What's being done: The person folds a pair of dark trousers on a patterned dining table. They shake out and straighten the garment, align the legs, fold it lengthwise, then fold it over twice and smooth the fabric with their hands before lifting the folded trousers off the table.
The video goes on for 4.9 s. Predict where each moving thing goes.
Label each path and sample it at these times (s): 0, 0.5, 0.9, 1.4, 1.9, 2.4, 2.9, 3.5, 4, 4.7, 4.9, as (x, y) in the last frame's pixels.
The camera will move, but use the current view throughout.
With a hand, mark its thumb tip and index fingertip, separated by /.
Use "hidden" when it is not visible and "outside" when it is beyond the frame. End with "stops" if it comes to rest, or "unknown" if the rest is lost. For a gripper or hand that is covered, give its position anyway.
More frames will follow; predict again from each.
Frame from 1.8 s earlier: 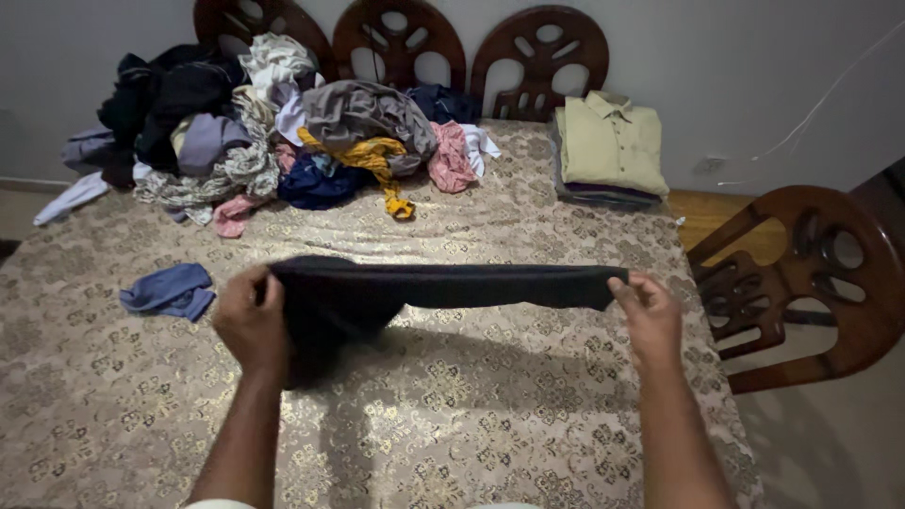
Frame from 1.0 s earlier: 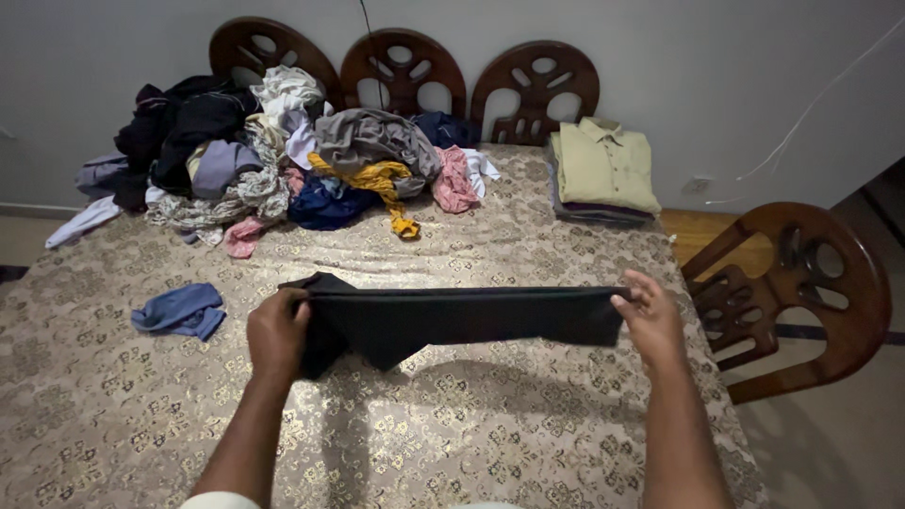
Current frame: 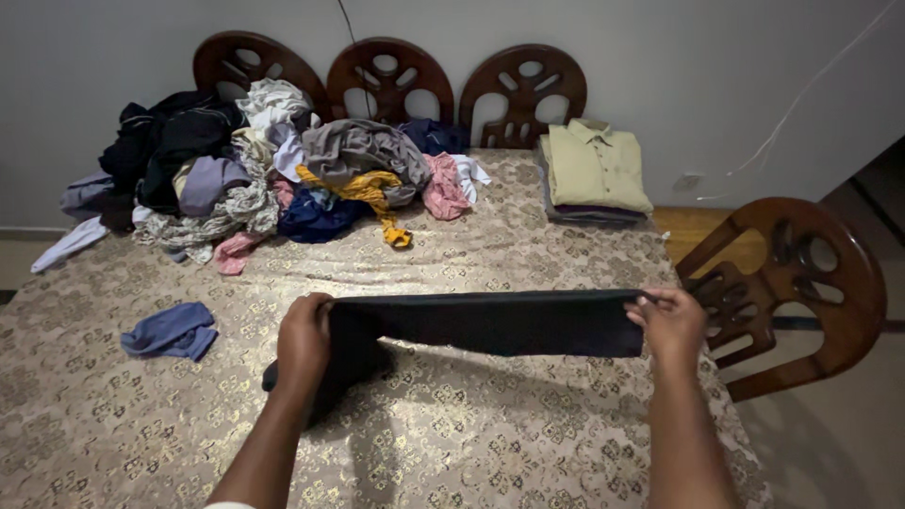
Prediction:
dark trousers: (431, 321) (423, 226) (463, 317) (491, 359) (500, 345) (500, 345) (468, 354) (439, 338) (427, 338) (441, 343) (438, 341)
left hand: (327, 302)/(328, 297) (303, 254)/(305, 243) (392, 367)/(393, 354) (444, 432)/(440, 409) (532, 381)/(516, 345) (491, 392)/(469, 354) (343, 339)/(315, 326) (336, 308)/(334, 311) (349, 357)/(358, 339) (335, 329)/(333, 342) (336, 331)/(341, 335)
right hand: (642, 300)/(646, 291) (627, 229)/(633, 220) (651, 345)/(650, 344) (688, 425)/(686, 414) (537, 374)/(545, 342) (613, 369)/(630, 340) (533, 370)/(549, 339) (397, 341)/(405, 307) (393, 348)/(377, 315) (381, 356)/(374, 329) (391, 358)/(371, 325)

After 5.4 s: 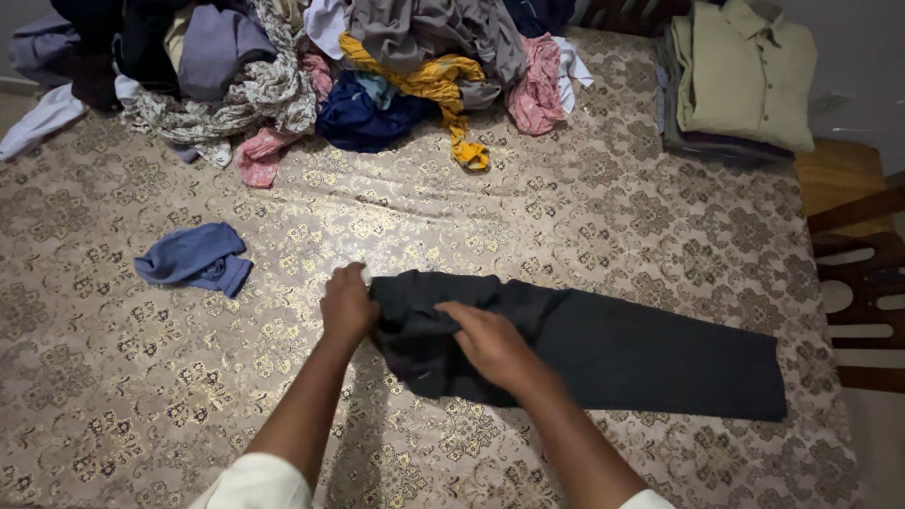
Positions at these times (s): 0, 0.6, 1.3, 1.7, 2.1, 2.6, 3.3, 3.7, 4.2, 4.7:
dark trousers: (563, 348) (565, 346) (553, 340) (537, 336) (543, 343) (548, 349) (556, 354) (551, 352) (549, 349) (539, 346)
left hand: (371, 304)/(360, 265) (377, 318)/(382, 302) (398, 335)/(372, 296) (374, 301)/(339, 284) (403, 366)/(408, 370) (377, 321)/(379, 318) (406, 326)/(405, 322) (439, 291)/(410, 304) (381, 347)/(370, 358) (360, 359)/(356, 358)
right hand: (459, 336)/(444, 303) (445, 355)/(446, 316) (464, 285)/(468, 261) (518, 330)/(545, 305) (546, 371)/(577, 338) stops

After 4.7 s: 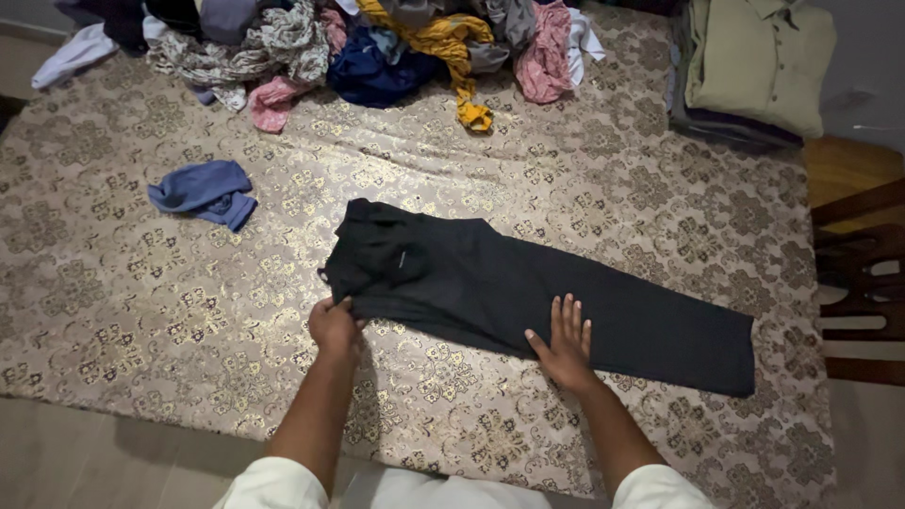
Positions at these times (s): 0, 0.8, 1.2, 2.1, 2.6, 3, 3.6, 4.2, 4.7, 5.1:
left hand: (350, 299)/(347, 299) (400, 280)/(393, 291) (371, 307)/(372, 314) (381, 317)/(371, 318) (386, 309)/(381, 319) (371, 323)/(362, 317) (387, 318)/(378, 296) (388, 322)/(378, 319) (457, 373)/(451, 358) (480, 361)/(479, 317)
right hand: (527, 332)/(558, 295) (526, 333)/(560, 295) (525, 336)/(559, 297) (526, 334)/(561, 297) (525, 336)/(559, 298) (525, 336)/(560, 298) (525, 336)/(559, 298) (523, 336)/(557, 296) (512, 361)/(559, 298) (503, 355)/(563, 297)

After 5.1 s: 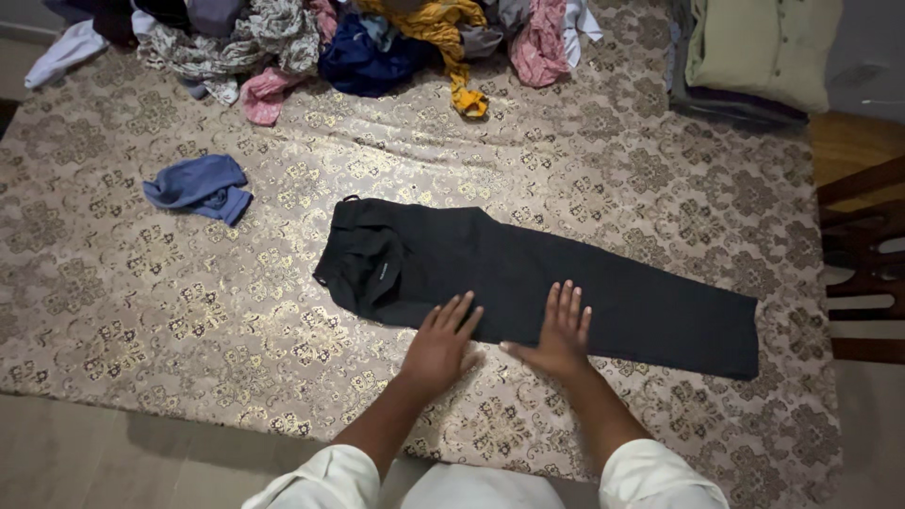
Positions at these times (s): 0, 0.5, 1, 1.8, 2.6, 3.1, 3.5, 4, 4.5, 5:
dark trousers: (520, 287) (520, 287) (520, 287) (520, 287) (524, 282) (515, 293) (533, 260) (551, 227) (529, 302) (500, 296)
left hand: (478, 353)/(476, 310) (462, 349)/(448, 319) (408, 340)/(390, 328) (454, 259)/(424, 224) (391, 245)/(373, 218) (372, 271)/(376, 250) (377, 240)/(383, 220) (344, 225)/(352, 206) (355, 336)/(355, 295) (388, 328)/(384, 317)
right hand: (503, 347)/(561, 287) (498, 344)/(564, 287) (521, 318)/(561, 285) (562, 272)/(591, 250) (559, 266)/(585, 242) (659, 317)/(658, 283) (729, 283)/(719, 272) (772, 283)/(769, 271) (754, 379)/(773, 368) (493, 337)/(505, 295)

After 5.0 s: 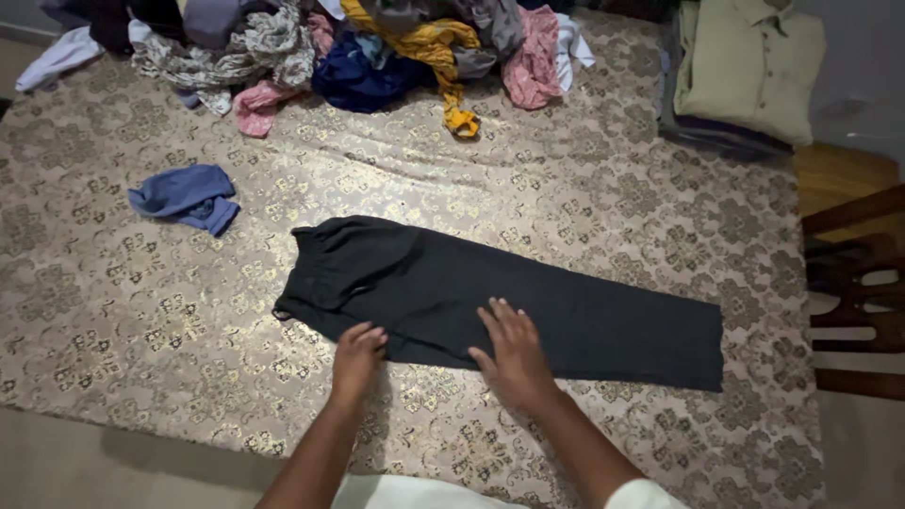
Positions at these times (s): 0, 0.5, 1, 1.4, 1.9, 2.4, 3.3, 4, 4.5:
left hand: (374, 335)/(371, 323) (395, 318)/(393, 321) (391, 312)/(391, 306) (397, 295)/(395, 306) (385, 322)/(383, 329) (399, 325)/(390, 328) (382, 352)/(385, 351) (389, 355)/(383, 347) (387, 339)/(382, 302)
right hand: (477, 349)/(491, 307) (488, 340)/(514, 294) stops

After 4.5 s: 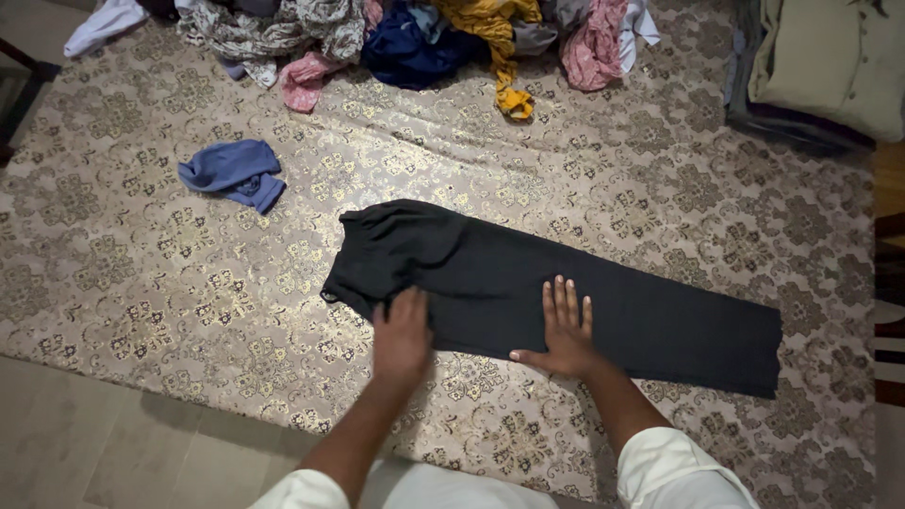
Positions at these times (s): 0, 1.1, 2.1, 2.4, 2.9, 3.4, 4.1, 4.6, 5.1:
left hand: (424, 328)/(420, 290) (369, 269)/(381, 250) (413, 262)/(409, 264) (398, 284)/(400, 285) (354, 313)/(351, 317) (346, 304)/(350, 318) (398, 305)/(382, 270) (402, 275)/(371, 241) (420, 271)/(418, 232)
right hand: (513, 357)/(552, 285) (400, 305)/(405, 278) (436, 288)/(430, 268) (435, 288)/(432, 276) (444, 279)/(435, 274) (438, 324)/(453, 289) (452, 373)/(473, 317) (451, 373)/(472, 315) (456, 343)/(470, 310)

